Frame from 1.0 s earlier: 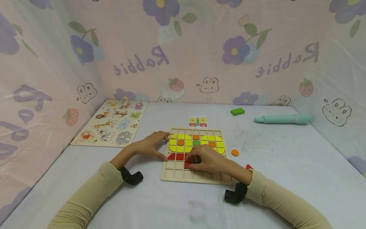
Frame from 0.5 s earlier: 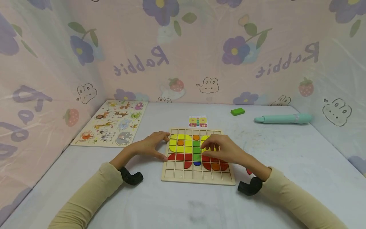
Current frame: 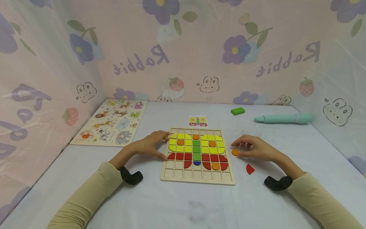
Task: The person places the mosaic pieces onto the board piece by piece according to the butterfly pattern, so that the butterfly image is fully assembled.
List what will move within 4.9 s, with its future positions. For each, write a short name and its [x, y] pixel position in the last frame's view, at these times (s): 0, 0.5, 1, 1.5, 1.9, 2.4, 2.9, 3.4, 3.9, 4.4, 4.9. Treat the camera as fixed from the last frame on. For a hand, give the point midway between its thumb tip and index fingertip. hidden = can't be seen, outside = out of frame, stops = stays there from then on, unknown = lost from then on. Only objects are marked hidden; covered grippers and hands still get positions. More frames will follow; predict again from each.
orange round mosaic piece: [235, 152] [235, 152] [206, 151] [180, 162] stops
right hand: [237, 151] [237, 153] [208, 153] [179, 164] [179, 165] [178, 166] [192, 157] [243, 167] [251, 173] [251, 167] [247, 167]

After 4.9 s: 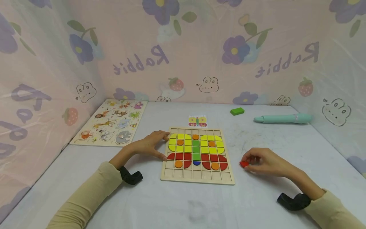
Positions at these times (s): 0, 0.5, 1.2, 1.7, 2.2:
red quarter-circle mosaic piece: [244, 164] [191, 162] [169, 163] stops
right hand: [246, 167] [192, 164] [168, 167] stops

